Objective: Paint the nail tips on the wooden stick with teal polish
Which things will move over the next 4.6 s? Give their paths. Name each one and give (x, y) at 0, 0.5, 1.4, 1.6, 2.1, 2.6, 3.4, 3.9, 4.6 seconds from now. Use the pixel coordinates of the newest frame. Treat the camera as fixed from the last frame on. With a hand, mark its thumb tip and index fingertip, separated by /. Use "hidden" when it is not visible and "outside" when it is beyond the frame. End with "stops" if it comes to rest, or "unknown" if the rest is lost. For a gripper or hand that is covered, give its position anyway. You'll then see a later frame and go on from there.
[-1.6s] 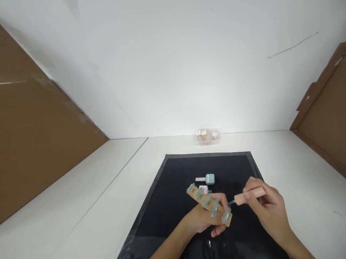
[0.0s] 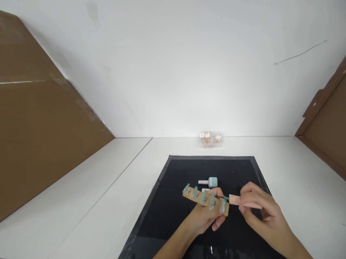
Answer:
wooden stick with nail tips: (205, 201) (206, 205) (211, 212) (212, 212) (213, 214) (215, 214) (216, 215) (212, 208) (209, 200)
polish brush with pink handle: (243, 201) (257, 204) (255, 207) (257, 212) (259, 205) (255, 218) (250, 210) (250, 201) (248, 193)
left hand: (225, 209)/(218, 205) (228, 216)/(223, 209) (234, 233)/(230, 218) (235, 235)/(231, 218) (237, 238)/(232, 219) (241, 234)/(233, 219) (240, 235)/(232, 220) (236, 224)/(230, 213) (233, 202)/(225, 198)
right hand: (242, 204)/(235, 208) (258, 202)/(250, 204) (252, 202)/(252, 214) (253, 204)/(252, 215) (253, 203)/(253, 217) (247, 208)/(254, 224) (244, 203)/(251, 219) (245, 194)/(247, 210) (247, 192)/(245, 202)

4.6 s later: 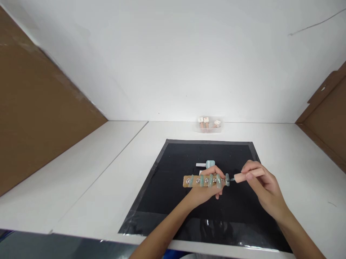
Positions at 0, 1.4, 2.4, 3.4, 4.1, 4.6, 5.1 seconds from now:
wooden stick with nail tips: (205, 181) (207, 187) (205, 184) (206, 180) (201, 171) (204, 175) (208, 179)
polish brush with pink handle: (248, 175) (244, 174) (244, 177) (244, 180) (241, 169) (243, 174) (240, 181)
left hand: (230, 184)/(221, 180) (225, 195)/(224, 187) (225, 194)/(222, 185) (227, 190)/(221, 187) (217, 175)/(214, 171) (221, 185)/(216, 176) (223, 194)/(219, 186)
right hand: (247, 174)/(244, 183) (237, 174)/(238, 181) (239, 177)/(238, 185) (241, 180)/(237, 187) (241, 174)/(233, 172) (244, 175)/(238, 178) (240, 180)/(234, 182)

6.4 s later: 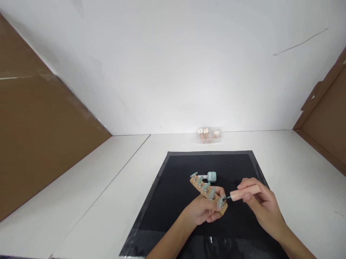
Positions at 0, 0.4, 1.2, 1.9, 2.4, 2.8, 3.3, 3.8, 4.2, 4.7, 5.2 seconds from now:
left hand: (223, 210)/(219, 200) (225, 200)/(218, 195) (230, 195)/(219, 191) (226, 196)/(219, 189) (228, 201)/(220, 194) (228, 201)/(221, 194) (229, 203)/(221, 195) (230, 203)/(222, 196) stops
right hand: (243, 190)/(238, 193) (245, 184)/(239, 191) (243, 186)/(237, 189) (240, 186)/(236, 189) (240, 192)/(236, 193) (237, 192)/(235, 195) (236, 192)/(235, 196) (235, 191)/(237, 199) (234, 192)/(236, 199) (234, 186)/(234, 193) (239, 190)/(238, 198)

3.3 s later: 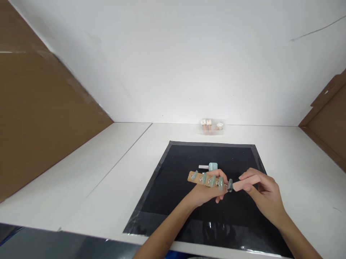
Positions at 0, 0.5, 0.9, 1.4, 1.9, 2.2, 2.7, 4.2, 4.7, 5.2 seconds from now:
polish brush with pink handle: (245, 183) (245, 181) (245, 184) (245, 179) (251, 182) (243, 183) (247, 186) (257, 179) (253, 185) (258, 184)
left hand: (233, 192)/(225, 185) (234, 193)/(225, 185) (235, 194)/(225, 186) (234, 195)/(227, 188) (235, 195)/(227, 187) (236, 195)/(226, 187) (235, 195)/(225, 187) (233, 200)/(225, 189) (232, 201)/(225, 191) (230, 202)/(224, 192)
right hand: (244, 182)/(241, 186) (243, 181)/(242, 188) (241, 182)/(241, 189) (241, 176)/(240, 183) (247, 180)/(244, 188) (238, 181)/(238, 188) (245, 185)/(241, 191) (256, 179)/(249, 183) (254, 190)/(243, 188) (261, 188)/(249, 191)

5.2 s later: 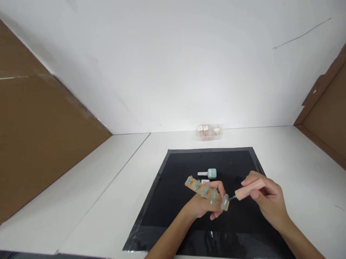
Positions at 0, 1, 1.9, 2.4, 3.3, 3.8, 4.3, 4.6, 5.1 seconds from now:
polish brush with pink handle: (249, 189) (249, 186) (248, 185) (245, 191) (245, 190) (249, 188) (246, 185) (251, 172) (233, 174)
left hand: (226, 209)/(220, 199) (229, 211)/(223, 202) (229, 211)/(223, 201) (229, 212)/(224, 202) (229, 211)/(223, 202) (229, 212)/(223, 202) (230, 213)/(224, 203) (229, 209)/(222, 199) (227, 193)/(218, 184)
right hand: (250, 193)/(241, 196) (247, 188)/(241, 195) (245, 186)/(240, 195) (246, 189)/(241, 198) (245, 186)/(242, 198) (247, 186)/(243, 197) (244, 183)/(241, 196) (249, 174)/(241, 173) (226, 193)/(225, 180)

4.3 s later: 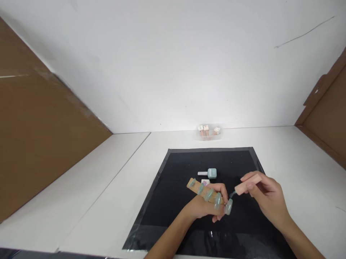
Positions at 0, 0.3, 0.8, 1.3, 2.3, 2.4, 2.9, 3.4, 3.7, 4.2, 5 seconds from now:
wooden stick with nail tips: (209, 196) (207, 194) (204, 188) (206, 195) (213, 198) stops
polish brush with pink handle: (247, 185) (251, 172) (233, 174) (235, 175) (243, 187) (242, 185) (243, 186) (243, 185) (243, 183) (242, 188) (242, 187)
left hand: (230, 213)/(224, 203) (229, 209)/(222, 199) (227, 193)/(218, 184) (224, 196)/(215, 190) (229, 206)/(219, 196) (230, 209)/(220, 197) (231, 210)/(221, 197) (233, 211)/(222, 198) (233, 211)/(222, 198) (231, 214)/(221, 198) (232, 217)/(221, 199)
right hand: (244, 183)/(241, 196) (249, 174)/(241, 173) (226, 193)/(225, 180) (226, 192)/(228, 181) (244, 189)/(238, 195) (241, 186)/(237, 192) (241, 185)/(239, 192) (241, 184)/(239, 191) (240, 182)/(238, 192) (242, 186)/(239, 194) (241, 186)/(239, 191)

